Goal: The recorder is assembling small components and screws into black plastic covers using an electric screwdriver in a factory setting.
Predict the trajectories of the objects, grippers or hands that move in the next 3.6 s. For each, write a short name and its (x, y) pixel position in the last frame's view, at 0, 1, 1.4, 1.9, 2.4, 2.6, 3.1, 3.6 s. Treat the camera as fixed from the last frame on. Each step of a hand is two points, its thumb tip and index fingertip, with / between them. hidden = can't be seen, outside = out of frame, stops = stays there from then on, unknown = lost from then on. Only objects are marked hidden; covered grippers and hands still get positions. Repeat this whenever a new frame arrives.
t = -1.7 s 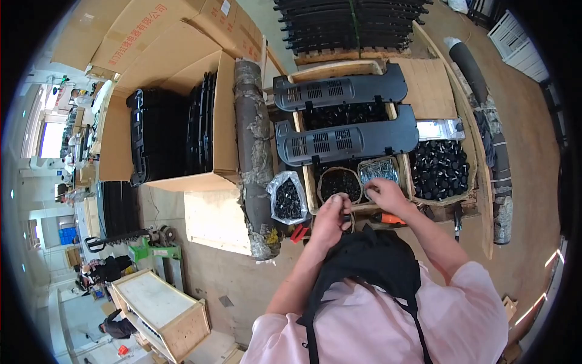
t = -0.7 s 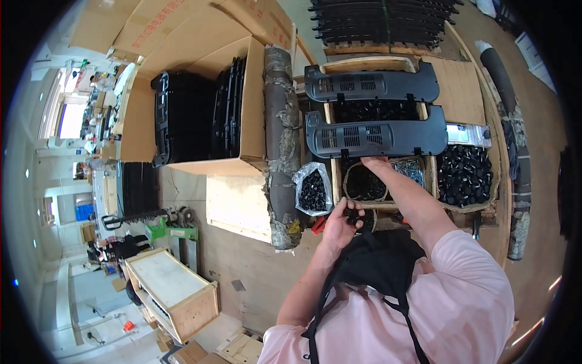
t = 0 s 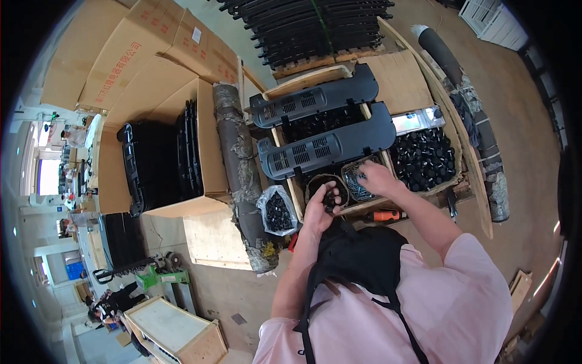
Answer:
handful of silver metal pins: hidden (357, 174) (357, 172) (360, 176) (363, 180) (358, 181) (347, 180) (342, 182)
left hand: (323, 185)/(334, 184) (326, 182)/(335, 184) (325, 181)/(335, 183) (332, 186)/(336, 183) (333, 187)/(336, 183) (336, 188)/(338, 183) (341, 190)/(339, 182) (338, 193)/(333, 184)
right hand: (356, 186)/(356, 174) (358, 178)/(355, 178) (356, 171)/(353, 171) (356, 186)/(359, 184) (358, 169)/(354, 176) (354, 173)/(350, 175) (352, 181)/(349, 179) (342, 184)/(343, 182)

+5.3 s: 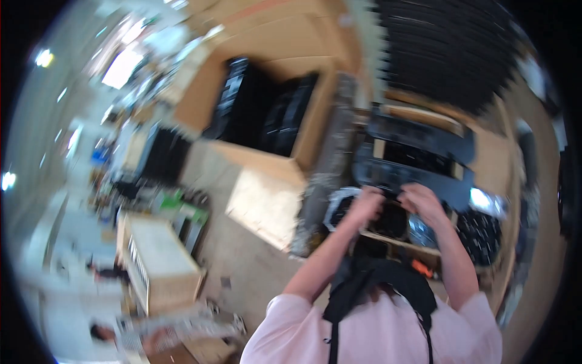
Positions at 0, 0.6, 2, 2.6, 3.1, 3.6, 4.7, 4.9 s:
handful of small black plastic clips: hidden (412, 210) (406, 217) (422, 208) (434, 199) (440, 203) hidden hidden
left hand: (376, 197)/(375, 191) (409, 216)/(406, 210) (409, 224)/(407, 215) (415, 222)/(415, 213) (433, 206)/(436, 196) (438, 210)/(442, 200) (427, 211)/(427, 219) (433, 221)/(432, 229)
right hand: (402, 192)/(397, 188) (420, 201)/(417, 200) (414, 217)/(414, 217) (423, 218)/(423, 214) (442, 203)/(444, 200) (447, 208)/(448, 206) (447, 211)/(446, 206) (441, 209)/(440, 204)

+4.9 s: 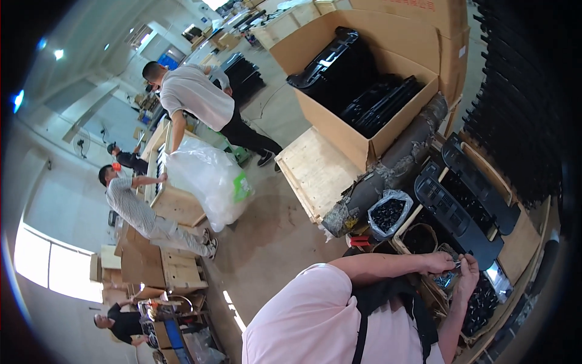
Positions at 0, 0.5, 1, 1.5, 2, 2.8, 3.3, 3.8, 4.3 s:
handful of small black plastic clips: hidden hidden hidden (456, 250) (456, 248) (455, 230) (454, 219) (458, 178) (457, 176)
handful of silver metal pins: (458, 263) (454, 256) (459, 250) (462, 250) hidden hidden hidden hidden hidden
left hand: (454, 265)/(450, 272) (451, 259)/(445, 267) (452, 242)/(446, 252) (455, 250)/(455, 252) (453, 249)/(454, 248) (453, 247)/(455, 242) (450, 224)/(453, 215) (455, 182)/(460, 175) (453, 181)/(458, 172)
right hand: (464, 259)/(466, 255) (456, 258)/(454, 257) (461, 250)/(459, 252) (465, 248)/(463, 248) (464, 249)/(462, 248) (460, 245)/(460, 243) (456, 227)/(458, 225) (462, 185)/(464, 184) (459, 183)/(462, 182)

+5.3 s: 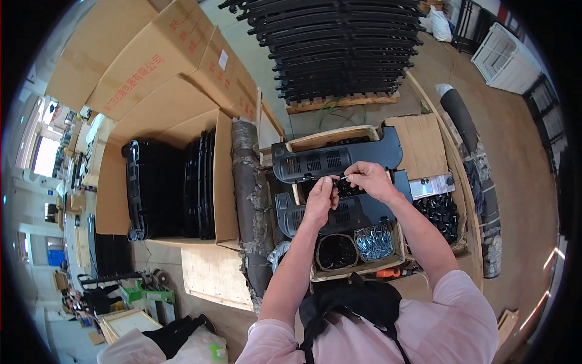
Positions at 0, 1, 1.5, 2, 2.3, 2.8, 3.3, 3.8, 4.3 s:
handful of small black plastic clips: (333, 191) (369, 169) (371, 169) hidden hidden hidden hidden hidden hidden
left hand: (329, 178)/(339, 180) (372, 175)/(372, 165) (371, 177)/(371, 161) (313, 210)/(313, 204) (319, 251)/(320, 247) (330, 235)/(329, 231) (327, 227)/(328, 226) (330, 221)/(333, 222) (329, 219)/(341, 219)
right hand: (351, 178)/(347, 175) (380, 170)/(381, 168) (381, 170)/(383, 167) (360, 239)/(358, 236) (338, 249)/(332, 246) (349, 237)/(347, 232) (344, 230)/(343, 225) (345, 236)/(343, 231) (335, 237)/(332, 232)

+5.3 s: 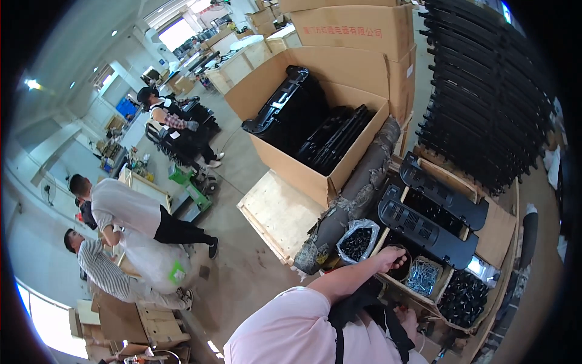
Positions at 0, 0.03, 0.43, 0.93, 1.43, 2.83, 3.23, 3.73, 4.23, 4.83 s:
orange electric screwdriver: hidden hidden hidden (420, 319) (434, 325) (454, 288) (457, 290) (476, 278) (483, 277) (479, 271)
handful of small black screws: (397, 261) (399, 261) (399, 261) (401, 258) (402, 260) (411, 269) (414, 270) (412, 273) hidden hidden
left hand: (405, 250)/(407, 254) (406, 250)/(407, 254) (407, 250)/(409, 254) (407, 247)/(407, 255) (409, 248)/(411, 254) (416, 254)/(422, 255) (418, 255)/(425, 254) (418, 258)/(423, 266) (440, 264)/(435, 272) (442, 258)/(436, 267)
right hand: (409, 308)/(402, 309) (409, 308)/(402, 308) (408, 306)/(403, 305) (420, 310)/(417, 310) (432, 319)/(439, 308) (440, 283)/(454, 267) (444, 283)/(458, 268) (461, 277)/(474, 264) (469, 277)/(481, 267) (466, 273)/(476, 262)

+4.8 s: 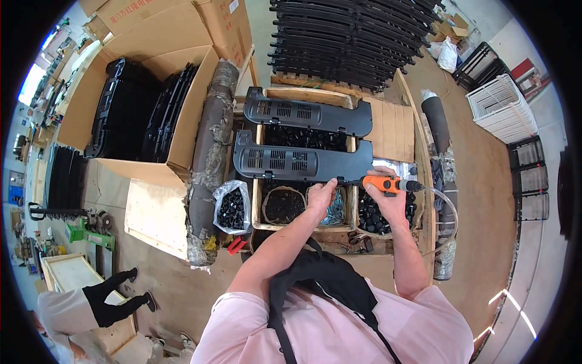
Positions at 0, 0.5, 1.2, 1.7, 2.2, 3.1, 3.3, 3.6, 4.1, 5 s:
orange electric screwdriver: (383, 184) (373, 178) (387, 185) (381, 193) (379, 193) (378, 193) (379, 192) (379, 193) (378, 194) (358, 176)
left hand: (335, 179)/(334, 189) (335, 179)/(334, 190) (325, 184)/(332, 186) (326, 188)/(327, 197) (322, 188)/(327, 191) (328, 188)/(333, 188) (328, 188)/(333, 188) (328, 188)/(333, 188) (332, 188)/(339, 191) (322, 177)/(328, 188)
right hand: (369, 187)/(376, 170) (360, 183)/(363, 171) (373, 188)/(380, 169) (368, 195)/(375, 177) (366, 196)/(372, 178) (366, 195)/(373, 177) (367, 195)/(374, 177) (367, 195)/(374, 178) (363, 197)/(371, 178) (345, 183)/(350, 169)

